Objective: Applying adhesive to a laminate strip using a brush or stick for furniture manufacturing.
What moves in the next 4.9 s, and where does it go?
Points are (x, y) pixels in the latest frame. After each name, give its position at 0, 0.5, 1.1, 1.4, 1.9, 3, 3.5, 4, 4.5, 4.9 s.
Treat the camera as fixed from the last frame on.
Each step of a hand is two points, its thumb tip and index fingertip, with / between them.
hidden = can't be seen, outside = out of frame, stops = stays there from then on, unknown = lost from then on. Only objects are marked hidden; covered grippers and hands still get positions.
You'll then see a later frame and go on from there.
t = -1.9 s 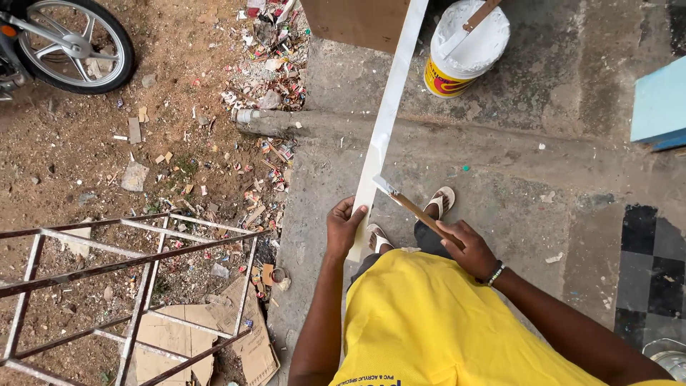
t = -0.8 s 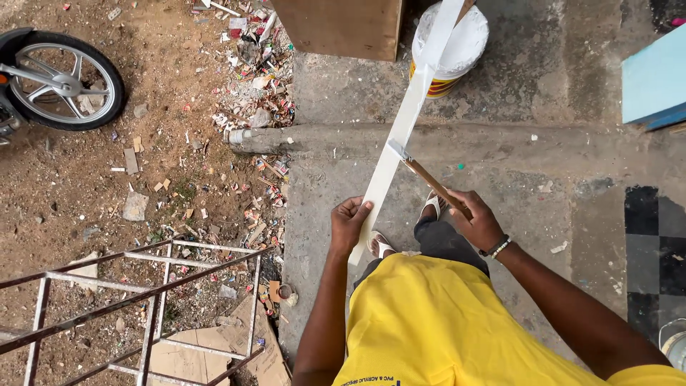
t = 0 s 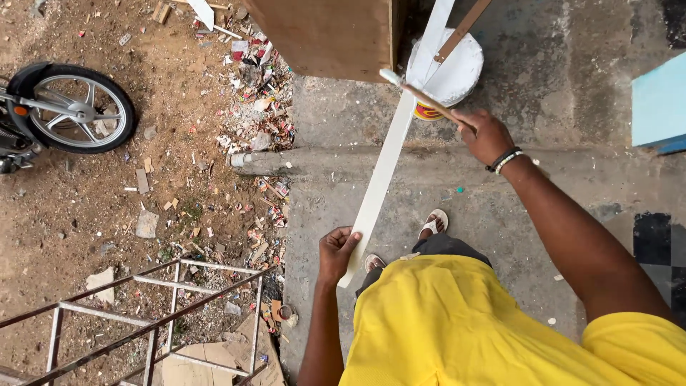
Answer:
long white laminate strip: (394, 142) (391, 138) (374, 123) (372, 115) (365, 104) (387, 87) (400, 105) (427, 70) (421, 49) (440, 18)
wooden glue-tipped spreader stick: (444, 110) (429, 99) (437, 80) (429, 75) (406, 174) (496, 109) (469, 104) (472, 106) (492, 81) (507, 65)
left hand: (357, 235)/(358, 232) (347, 237)/(345, 241) (342, 211)/(344, 215) (346, 195)/(345, 203) (334, 191)/(333, 200) (350, 175)/(348, 187) (371, 167)/(370, 177) (401, 123)/(399, 134) (400, 105)/(397, 118) (404, 97)/(402, 111)
right hand: (460, 132)/(454, 114) (437, 127)/(438, 106) (447, 113)/(449, 94) (441, 97)/(439, 79) (416, 187)/(414, 168) (490, 120)/(499, 116) (461, 95)/(462, 97) (474, 113)/(477, 111) (498, 87)/(491, 86) (515, 67)/(497, 70)

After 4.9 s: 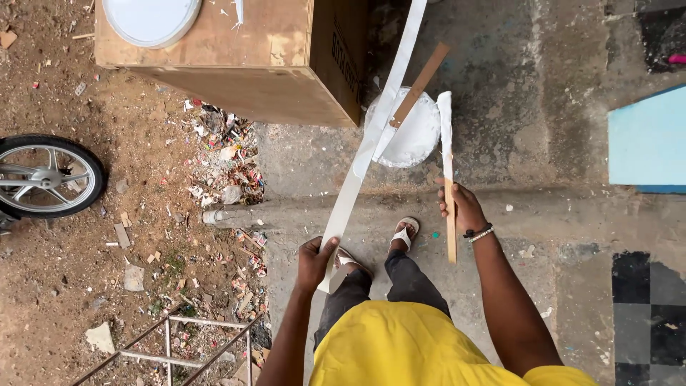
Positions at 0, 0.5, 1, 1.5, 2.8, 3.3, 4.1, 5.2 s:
long white laminate strip: (368, 145) (359, 166) (335, 208) (320, 259) (339, 273) (325, 275) (318, 289) (311, 303)
wooden glue-tipped spreader stick: (448, 177) (426, 203) (401, 265) (384, 307) (384, 286) (391, 228) (371, 305) (361, 307)
left hand: (336, 239)/(336, 249) (336, 255)/(335, 266) (318, 297)/(317, 304) (306, 330)/(307, 335) (332, 356)/(332, 354) (310, 355)/(314, 352) (304, 359)/(307, 356) (295, 372)/(299, 373)
right hand: (454, 184)/(440, 178) (433, 210)/(425, 203) (402, 272)/(401, 256) (394, 321)/(389, 310) (392, 304)/(390, 284) (405, 255)/(403, 234) (385, 333)/(382, 312) (368, 332)/(368, 310)

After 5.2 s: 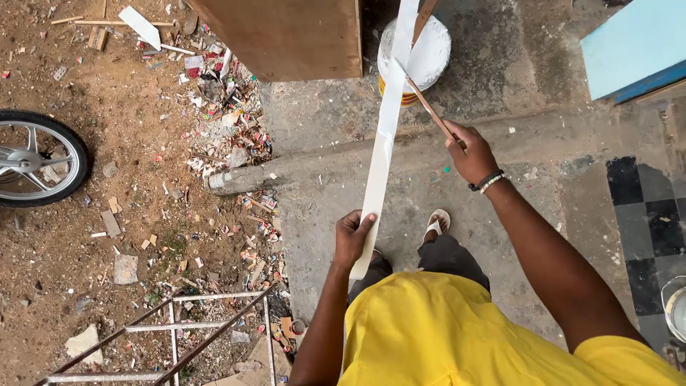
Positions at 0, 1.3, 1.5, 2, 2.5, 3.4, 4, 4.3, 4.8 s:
long white laminate strip: (385, 139) (397, 159) (386, 167) (385, 178) (372, 184) (349, 237) (360, 249) (367, 270) (363, 270)
wooden glue-tipped spreader stick: (439, 121) (421, 198) (418, 212) (424, 158) (403, 231) (372, 245) (418, 233) (405, 244) (418, 313)
left hand: (373, 215)/(375, 220) (385, 228)/(389, 235) (371, 229)/(376, 235) (371, 246)/(372, 254) (358, 246)/(361, 240) (343, 280)/(348, 279) (349, 301)/(354, 302) (361, 310)/(364, 311) (358, 304)/(361, 300)
right hand: (448, 146)/(446, 125) (437, 209)/(427, 190) (427, 233)/(422, 212) (434, 183)/(429, 162) (413, 252)/(408, 230) (385, 262)/(379, 242) (427, 258)/(423, 236) (418, 257)/(411, 239) (431, 331)/(424, 312)

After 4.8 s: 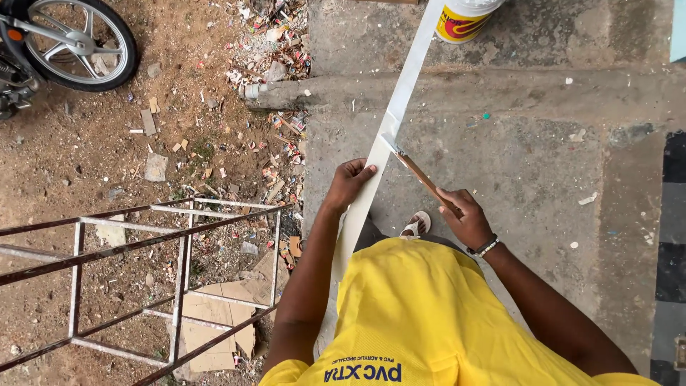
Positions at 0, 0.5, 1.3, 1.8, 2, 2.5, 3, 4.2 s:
long white laminate strip: (386, 137) (398, 146) (405, 149) (407, 142) (404, 138) (418, 134) (408, 131) (416, 119)
wooden glue-tipped spreader stick: (433, 189) (436, 155) (456, 163) (435, 185) (446, 215) (455, 170) (447, 220) (461, 231)
left hand: (375, 169)/(377, 170) (386, 178)/(390, 182) (387, 200)/(391, 200) (390, 193)/(394, 189) (386, 186)/(389, 184) (395, 199)/(398, 199) (386, 189)/(390, 187) (388, 182)/(394, 174)
right hand: (441, 208)/(439, 188) (446, 166)/(440, 150) (464, 182)/(462, 163) (440, 205)/(438, 184) (454, 232)/(452, 211) (463, 184)/(459, 168) (456, 236)/(452, 217) (475, 251)/(471, 230)

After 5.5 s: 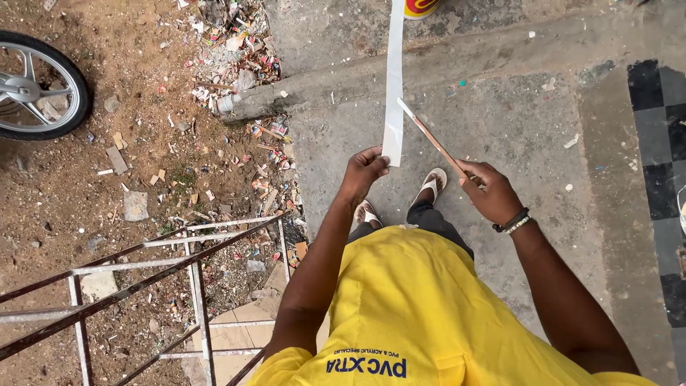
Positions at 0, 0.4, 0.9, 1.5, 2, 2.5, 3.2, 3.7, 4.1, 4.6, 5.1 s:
long white laminate strip: (394, 84) (408, 75) (414, 63) (491, 46) (515, 32) (484, 10) (471, 8) (472, 8) (474, 6) (469, 8) (473, 14)
wooden glue-tipped spreader stick: (448, 158) (434, 168) (480, 185) (517, 126) (547, 137) (505, 129) (510, 149) (517, 154) (542, 130) (533, 131) (537, 130)
left hand: (385, 160)/(389, 150) (391, 153)/(395, 147) (411, 145)/(413, 141) (473, 127)/(477, 131) (504, 67)/(525, 72) (471, 40)/(492, 45) (460, 28)/(481, 36) (462, 24)/(482, 32) (462, 27)/(483, 35) (457, 30)/(478, 36) (460, 36)/(482, 40)
right hand: (462, 181)/(458, 160) (442, 189)/(437, 166) (465, 201)/(467, 188) (494, 145)/(491, 148) (525, 157)/(518, 157) (505, 155)/(514, 127) (520, 165)/(513, 139) (516, 169)/(515, 140) (541, 148)/(539, 121) (532, 151)/(527, 122) (532, 146)/(527, 120)

